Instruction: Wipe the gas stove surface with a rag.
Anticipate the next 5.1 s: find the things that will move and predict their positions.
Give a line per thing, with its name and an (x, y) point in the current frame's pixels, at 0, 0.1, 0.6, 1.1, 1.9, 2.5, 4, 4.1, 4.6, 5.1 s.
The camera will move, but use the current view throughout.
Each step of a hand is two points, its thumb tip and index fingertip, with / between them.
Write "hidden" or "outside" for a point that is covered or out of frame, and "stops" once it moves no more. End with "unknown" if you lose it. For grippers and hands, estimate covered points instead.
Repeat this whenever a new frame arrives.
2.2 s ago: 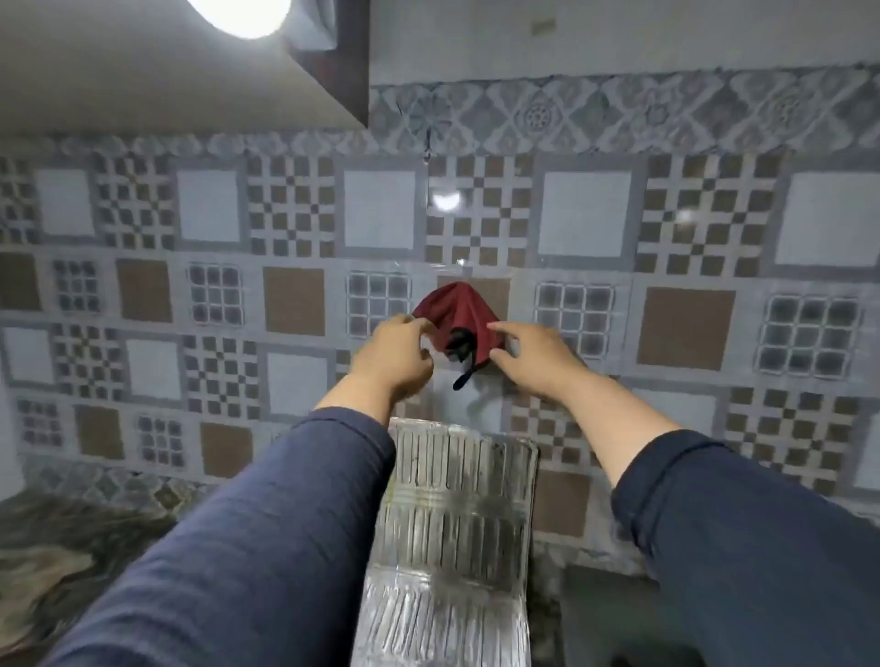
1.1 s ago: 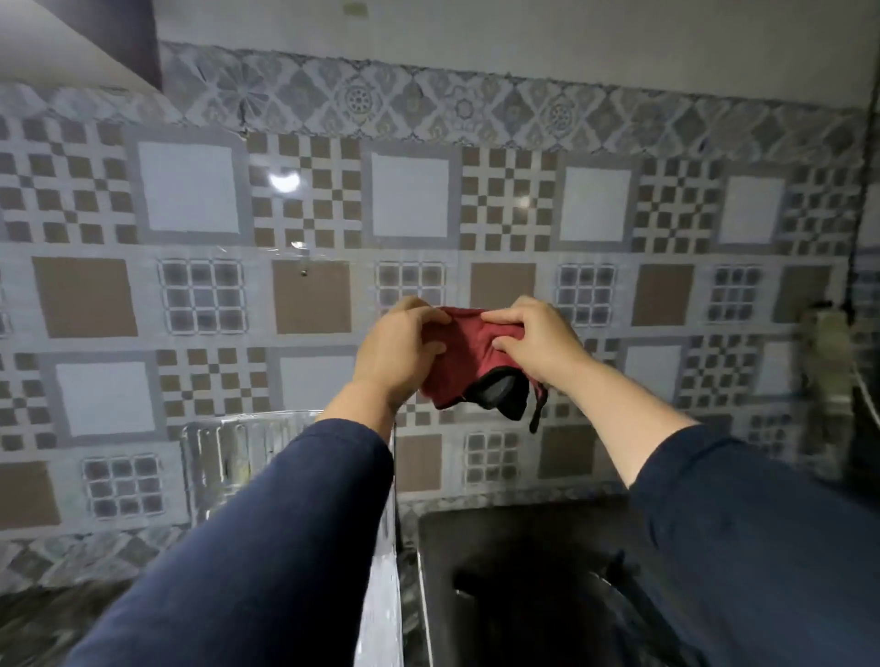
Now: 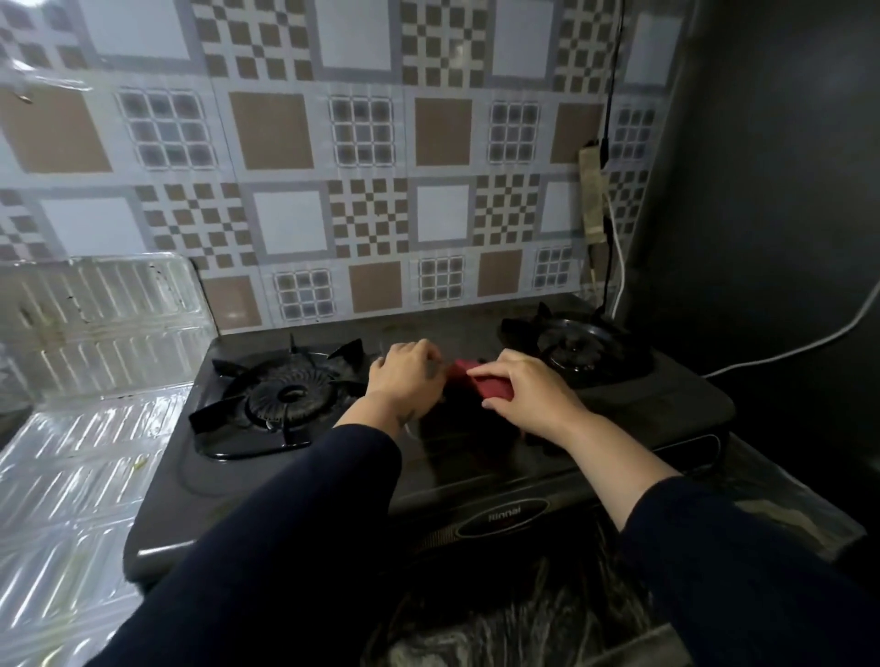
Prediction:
red rag with black trim: (478, 382) (478, 389) (471, 413) (470, 400) (590, 435) (653, 400) (521, 431) (510, 426) (474, 394) (457, 352)
left hand: (444, 364)/(438, 357) (440, 368)/(435, 359) (413, 350)/(412, 344) (433, 355)/(430, 349) (526, 368)/(518, 364) (521, 345)/(513, 337) (472, 367)/(467, 355) (461, 366)/(456, 354) (439, 345)/(436, 334) (421, 322)/(424, 314)
right hand: (480, 399)/(465, 369) (469, 389)/(462, 366) (437, 392)/(440, 363) (443, 374)/(461, 350) (569, 405)/(590, 381) (649, 372)/(659, 353) (503, 403)/(521, 374) (489, 400)/(509, 372) (452, 369)/(469, 344) (440, 332)/(451, 314)

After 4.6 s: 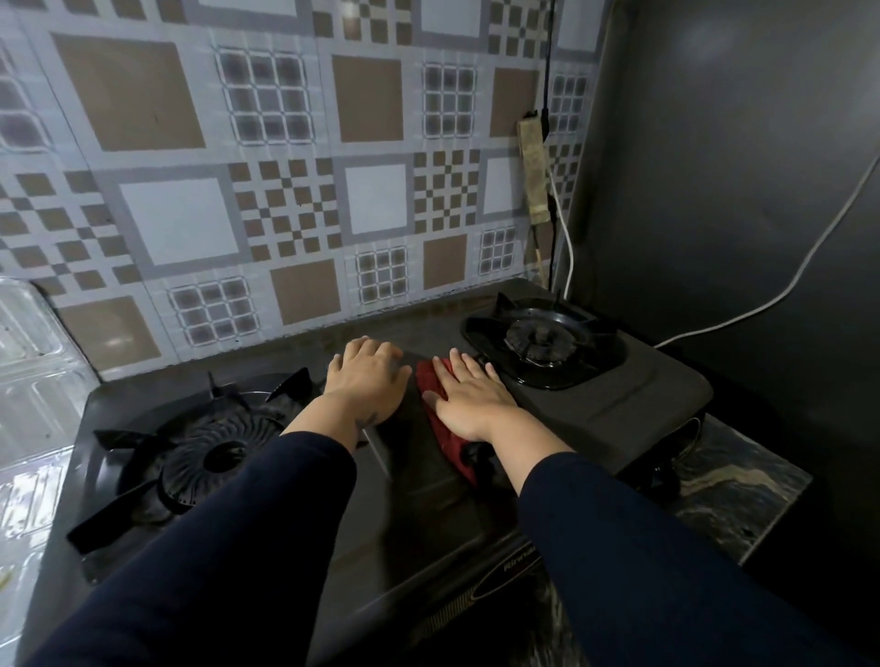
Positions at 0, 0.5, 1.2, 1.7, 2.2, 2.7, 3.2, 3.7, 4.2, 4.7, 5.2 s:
red rag with black trim: (454, 413) (421, 362) (457, 318) (503, 294) (490, 297) (447, 311) (389, 336) (373, 367) (327, 362) (286, 363) (159, 390)
left hand: (409, 364)/(399, 348) (377, 335)/(378, 323) (395, 288)/(398, 274) (412, 285)/(415, 271) (400, 288)/(401, 275) (377, 293)/(376, 280) (344, 308)/(338, 298) (291, 319)/(285, 311) (228, 324)/(225, 315) (170, 344)/(165, 338) (43, 377)/(39, 373)
right hand: (426, 389)/(437, 353) (399, 342)/(406, 318) (454, 283)/(471, 272) (505, 278)/(534, 272) (457, 282)/(495, 272) (411, 308)/(440, 283) (352, 335)/(357, 317) (344, 371)/(327, 347) (287, 371)/(275, 338) (263, 372)/(250, 336) (128, 406)/(125, 361)

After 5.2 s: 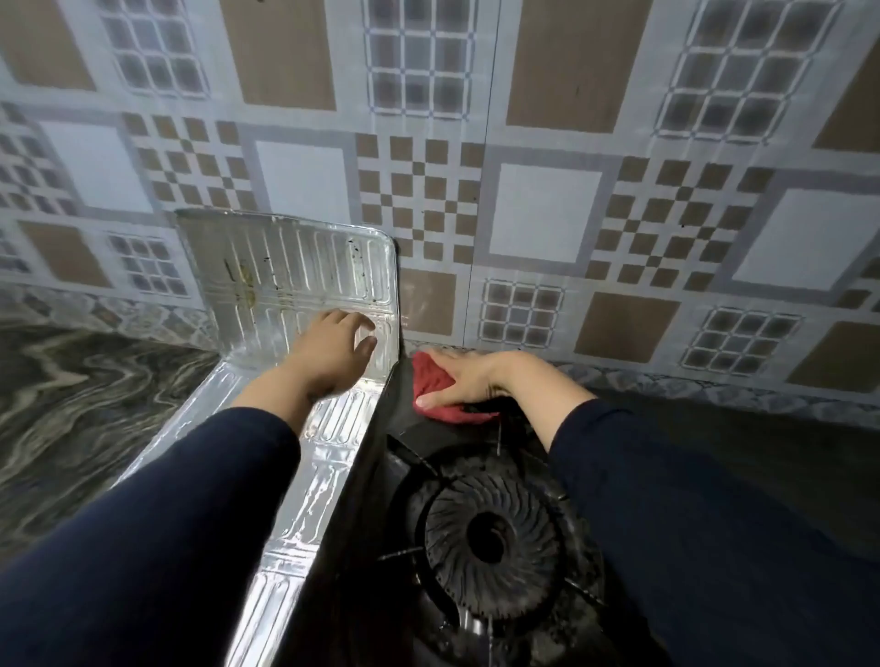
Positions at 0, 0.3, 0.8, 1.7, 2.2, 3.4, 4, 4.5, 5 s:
red rag with black trim: (445, 389) (404, 401) (531, 392) (751, 654) outside outside outside outside outside
left hand: (371, 336)/(368, 326) (355, 337)/(351, 328) (435, 361)/(431, 349) (730, 505)/(703, 463) outside/(754, 643) outside/(485, 655) outside outside outside
right hand: (419, 400)/(429, 342) (360, 397)/(363, 369) (520, 387)/(511, 357) (726, 664)/(697, 571) outside outside outside/(202, 664) outside outside

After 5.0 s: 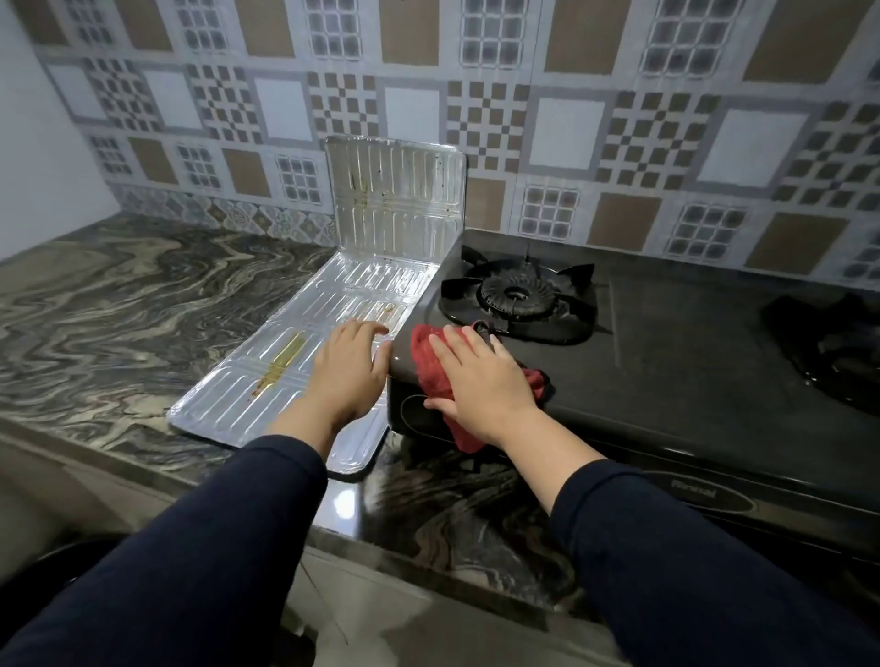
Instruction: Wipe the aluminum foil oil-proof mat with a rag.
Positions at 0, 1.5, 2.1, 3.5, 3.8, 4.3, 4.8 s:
red rag with black trim: (461, 382) (272, 414) (310, 335) (304, 393) (307, 388) (291, 396) (292, 375)
ribbed aluminum foil mat: (364, 293) (364, 293) (364, 293) (364, 293) (365, 301) (355, 309) (339, 318)
left hand: (386, 340)/(383, 331) (233, 433)/(184, 391) (234, 433)/(184, 390) (215, 392)/(189, 377) (266, 381)/(234, 358) (238, 396)/(212, 367) (185, 417)/(165, 386)
right hand: (422, 397)/(434, 325) (253, 429)/(246, 404) (289, 331)/(298, 316) (275, 401)/(282, 379) (282, 397)/(289, 373) (260, 406)/(268, 381) (268, 383)/(274, 362)

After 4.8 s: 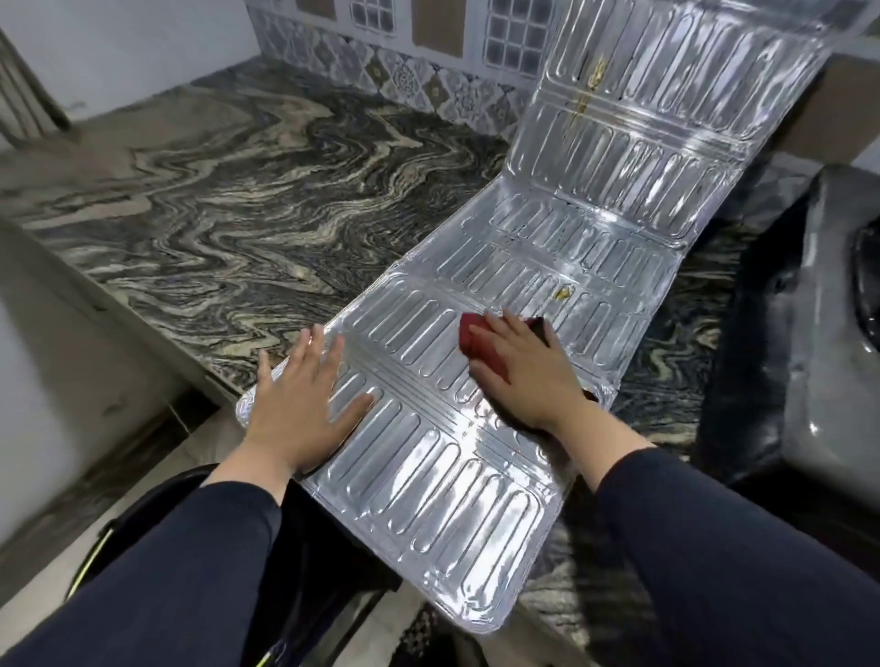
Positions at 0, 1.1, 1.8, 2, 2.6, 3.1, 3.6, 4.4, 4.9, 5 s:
red rag with black trim: (500, 352) (556, 344) (534, 363) (530, 373) (463, 320) (438, 286) (483, 247) (454, 319) (485, 270) (463, 296)
ribbed aluminum foil mat: (553, 268) (552, 267) (551, 266) (547, 265) (551, 260) (546, 265) (558, 270) (509, 377) (522, 355) (512, 357)
left hand: (370, 393)/(335, 329) (409, 359)/(357, 306) (491, 356)/(459, 309) (482, 359)/(453, 312) (396, 300)/(385, 272) (398, 295)/(386, 272) (419, 295)/(383, 267) (406, 334)/(374, 298) stops
right hand: (472, 359)/(472, 324) (520, 345)/(528, 313) (502, 373)/(504, 333) (494, 388)/(495, 346) (440, 331)/(433, 300) (408, 287)/(403, 265) (457, 239)/(462, 221) (429, 329)/(417, 300) (457, 263)/(462, 242) (434, 294)/(434, 271)

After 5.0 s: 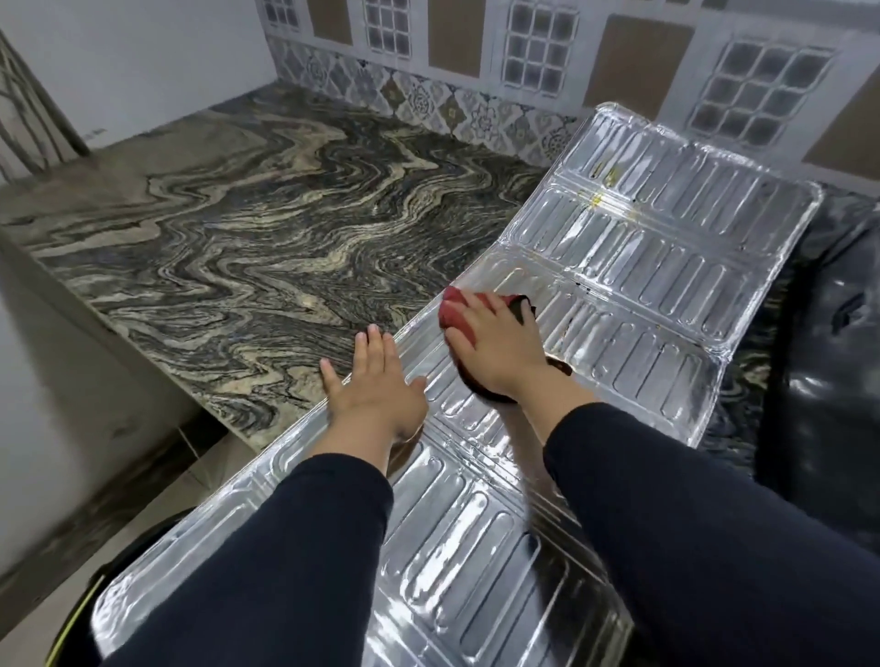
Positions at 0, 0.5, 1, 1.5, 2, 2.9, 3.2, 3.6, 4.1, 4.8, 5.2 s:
red rag with black trim: (481, 327) (601, 391) (581, 404) (534, 325) (615, 320) (588, 387) (587, 381) (661, 321) (703, 281) (604, 269) (579, 225)
ribbed aluminum foil mat: (533, 392) (543, 380) (554, 373) (539, 357) (527, 357) (486, 421) (497, 434) (497, 449) (504, 465) (495, 447) (487, 437)
left hand: (419, 371)/(386, 330) (420, 372)/(386, 330) (484, 353)/(431, 311) (462, 346)/(414, 298) (456, 345)/(410, 296) (497, 330)/(450, 279) (510, 311)/(462, 262) stops
right hand: (449, 326)/(449, 300) (565, 385)/(571, 349) (541, 401)/(547, 358) (498, 319)/(502, 289) (580, 308)/(594, 285) (549, 385)/(559, 346) (546, 378)/(559, 339) (621, 306)/(649, 283) (669, 267)/(690, 249) (575, 263)/(579, 243) (553, 213)/(558, 200)

